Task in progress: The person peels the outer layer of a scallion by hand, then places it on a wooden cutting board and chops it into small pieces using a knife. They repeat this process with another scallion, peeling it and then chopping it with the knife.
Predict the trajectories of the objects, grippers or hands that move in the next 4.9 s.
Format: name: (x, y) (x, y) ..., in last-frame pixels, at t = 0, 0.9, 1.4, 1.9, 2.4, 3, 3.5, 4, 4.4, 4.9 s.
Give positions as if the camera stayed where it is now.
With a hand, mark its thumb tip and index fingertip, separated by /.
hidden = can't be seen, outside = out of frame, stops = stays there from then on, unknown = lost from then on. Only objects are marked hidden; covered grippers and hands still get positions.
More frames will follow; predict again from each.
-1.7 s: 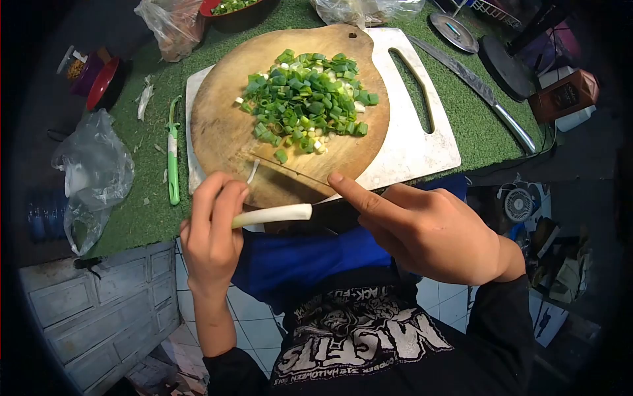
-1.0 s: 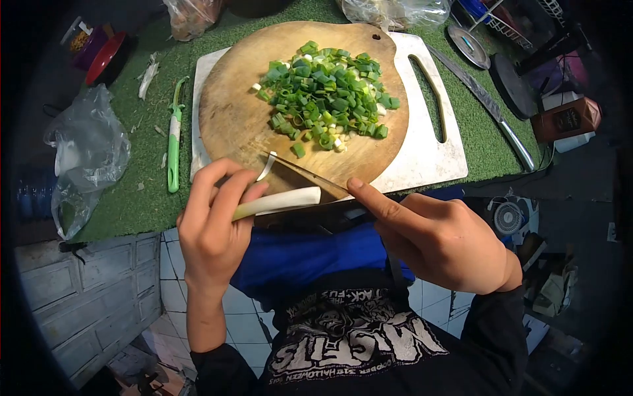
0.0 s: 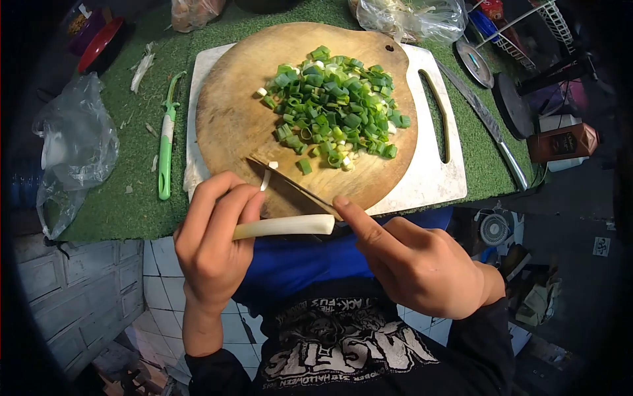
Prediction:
steel kitchen knife: (302, 189) (301, 194) (286, 183) (299, 196) (276, 183) (320, 181) (325, 163) (307, 184) (305, 190) (309, 205)
scallion stalk: (272, 227) (271, 227) (269, 225) (272, 235) (275, 233) (257, 229) (201, 212) (253, 189) stops
left hand: (257, 196)/(248, 191) (258, 194)/(249, 189) (260, 196)/(251, 189) (262, 195)/(251, 185) (261, 195)/(252, 185) (244, 190)/(245, 173) (177, 230)/(170, 206) (239, 209)/(233, 190) (245, 210)/(239, 193) (242, 210)/(239, 189)
right hand: (373, 262)/(341, 204) (374, 268)/(345, 207) (364, 254)/(330, 203) (372, 265)/(342, 204) (344, 259)/(315, 191) (379, 254)/(363, 188) (389, 234)/(368, 171) (372, 260)/(352, 191) (367, 270)/(347, 211) (379, 279)/(348, 226)

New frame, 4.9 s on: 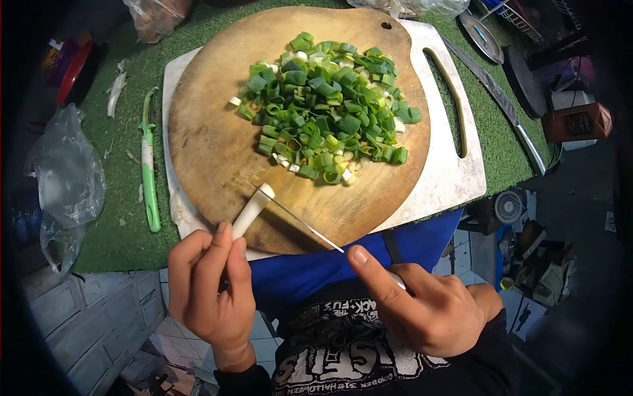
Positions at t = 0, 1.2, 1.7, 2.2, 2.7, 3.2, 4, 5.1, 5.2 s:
steel kitchen knife: (309, 228) (309, 208) (280, 209) (305, 227) (274, 215) (313, 225) (291, 234) (253, 211) (240, 206)
scallion stalk: (246, 217) (251, 207) (249, 212) (247, 213) (238, 229) (230, 233) stops
left hand: (234, 241)/(224, 223) (229, 239)/(238, 202) (231, 238)/(237, 203) (229, 235)/(231, 205) (233, 237)/(226, 211) (235, 240)/(223, 217) stops
right hand: (392, 299)/(353, 255) (385, 289)/(352, 244) (365, 293)/(331, 243) (389, 296)/(355, 260) (357, 294)/(322, 245) (387, 298)/(355, 254) (377, 310)/(342, 269) (337, 292)/(297, 235) (322, 295)/(298, 226)

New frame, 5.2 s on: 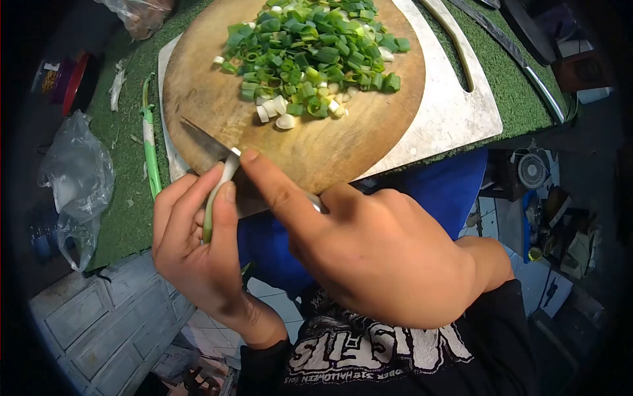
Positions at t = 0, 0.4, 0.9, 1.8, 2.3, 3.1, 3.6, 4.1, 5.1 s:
steel kitchen knife: (220, 148) (276, 165) (238, 168) (249, 162) (234, 175) (252, 157) (270, 175) (258, 141) (259, 177)
scallion stalk: (222, 183) (219, 186) (216, 189) (215, 188) (167, 185) (221, 190) (219, 189) (216, 182) (218, 188)
left hand: (223, 190)/(210, 169) (222, 189)/(209, 170) (223, 188)/(210, 171) (223, 186)/(211, 173) (171, 202)/(161, 187) (231, 180)/(217, 169) (232, 179)/(216, 164) (226, 180)/(215, 159) (225, 183)/(212, 168)
right hand: (319, 247)/(282, 164) (372, 244)/(321, 183) (339, 255)/(283, 184) (351, 244)/(302, 169) (339, 244)/(308, 163) (356, 241)/(306, 166) (368, 254)/(325, 178) (358, 229)/(316, 148) (359, 261)/(313, 184)

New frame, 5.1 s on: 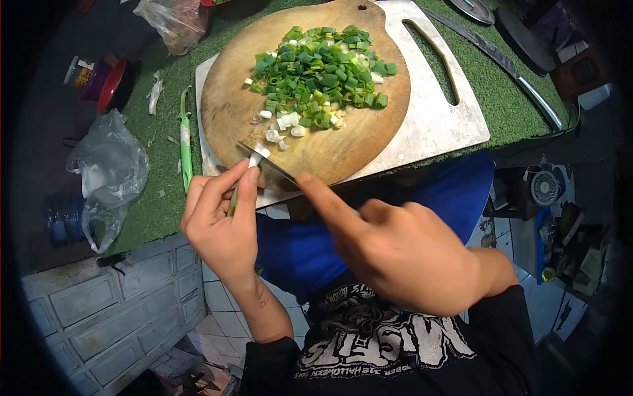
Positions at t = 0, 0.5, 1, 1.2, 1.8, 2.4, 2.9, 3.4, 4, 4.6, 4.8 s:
steel kitchen knife: (275, 168) (273, 140) (269, 157) (249, 142) (272, 161) (270, 148) (252, 144) (272, 156) (283, 168) (283, 133) (270, 150)
scallion stalk: (243, 180) (241, 185) (241, 181) (244, 176) (243, 180) (245, 172) (248, 168) (249, 167) (246, 176) (242, 171) (253, 168)
right hand: (351, 244)/(314, 174) (340, 211)/(310, 147) (344, 237)/(306, 171) (322, 226)/(282, 159) (344, 236)/(304, 168) (348, 225)/(309, 159) (333, 226)/(303, 145) (352, 230)/(314, 165) (361, 240)/(322, 175) (352, 205)/(319, 142) (349, 224)/(309, 158)

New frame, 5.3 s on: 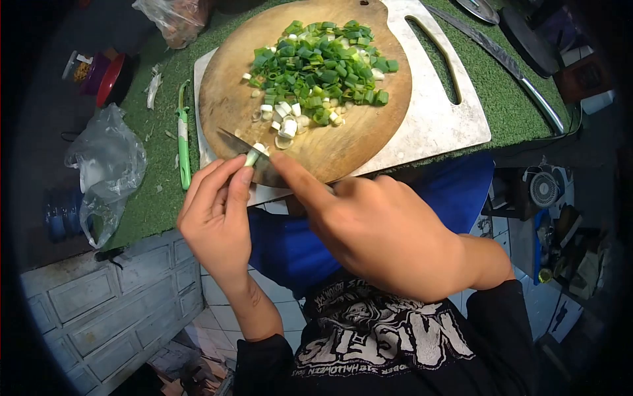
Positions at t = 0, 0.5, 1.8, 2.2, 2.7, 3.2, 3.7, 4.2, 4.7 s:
steel kitchen knife: (252, 151) (263, 139) (231, 76) (225, 73) (305, 82) (299, 90) (269, 175) (305, 103) (383, 67)
scallion stalk: (248, 163) (239, 232) (242, 254) (242, 251) (212, 254) (228, 241) (218, 241) (223, 178) (228, 163)
left hand: (248, 171)/(242, 158) (216, 173)/(217, 152) (207, 233)/(194, 176) (202, 227)/(181, 178) (149, 230)/(137, 192) (168, 208)/(163, 172) (174, 206)/(160, 178) (231, 172)/(223, 161) (230, 166)/(221, 153)
right hand: (336, 230)/(307, 156) (336, 204)/(288, 135) (208, 184)/(202, 114) (204, 179)/(199, 111) (297, 157)/(297, 98) (304, 165)/(299, 99) (332, 210)/(304, 158) (364, 150)/(329, 95) (444, 140)/(427, 93)

